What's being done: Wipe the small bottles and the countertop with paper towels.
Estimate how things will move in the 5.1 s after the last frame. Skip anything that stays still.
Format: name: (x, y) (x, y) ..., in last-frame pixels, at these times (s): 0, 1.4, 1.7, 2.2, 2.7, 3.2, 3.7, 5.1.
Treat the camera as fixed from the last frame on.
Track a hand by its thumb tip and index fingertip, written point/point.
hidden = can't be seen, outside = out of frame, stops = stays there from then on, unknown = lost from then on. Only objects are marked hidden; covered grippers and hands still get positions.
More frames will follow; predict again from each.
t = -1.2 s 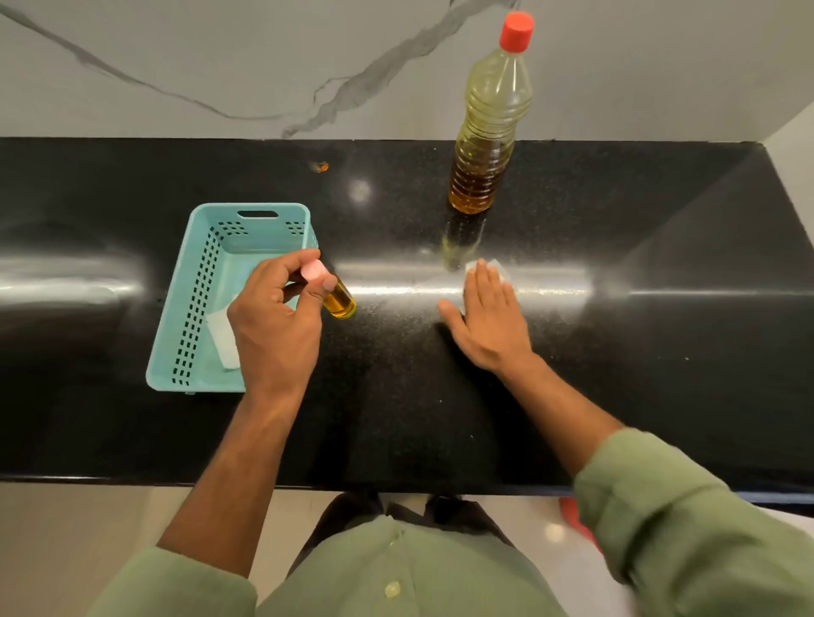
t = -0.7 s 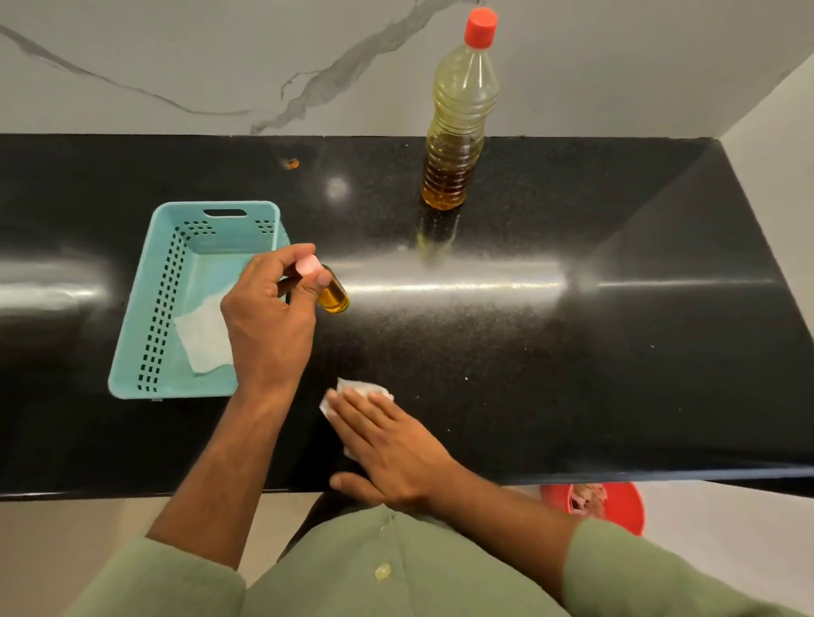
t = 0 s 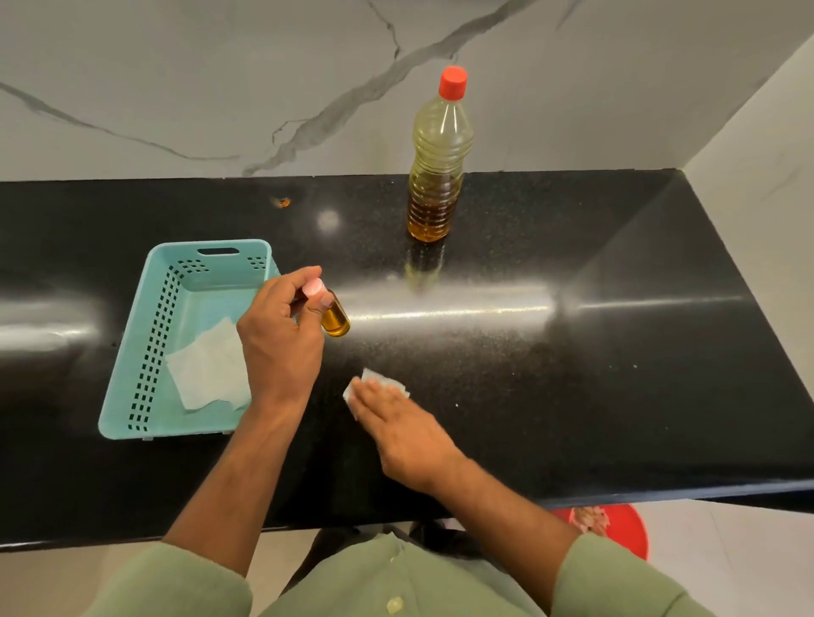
small oil bottle with pink cap: (328, 310) (367, 216) (362, 215) (361, 215) (359, 212) (359, 212) (359, 212) hidden
small white paper towel wad: (375, 387) (405, 380) (404, 379) (403, 378) (410, 418) (426, 392) (467, 439) outside
left hand: (326, 293)/(315, 266) (365, 205)/(362, 181) (361, 207)/(356, 180) (357, 206)/(358, 181) (353, 220)/(347, 177) (431, 406)/(447, 384) (460, 449)/(463, 423) outside/(608, 608)
right hand: (378, 434)/(353, 388) (427, 397)/(401, 369) (425, 392)/(401, 365) (423, 399)/(402, 385) (413, 449)/(403, 419) (429, 403)/(425, 376) (474, 447)/(465, 423) (669, 607)/(677, 614)

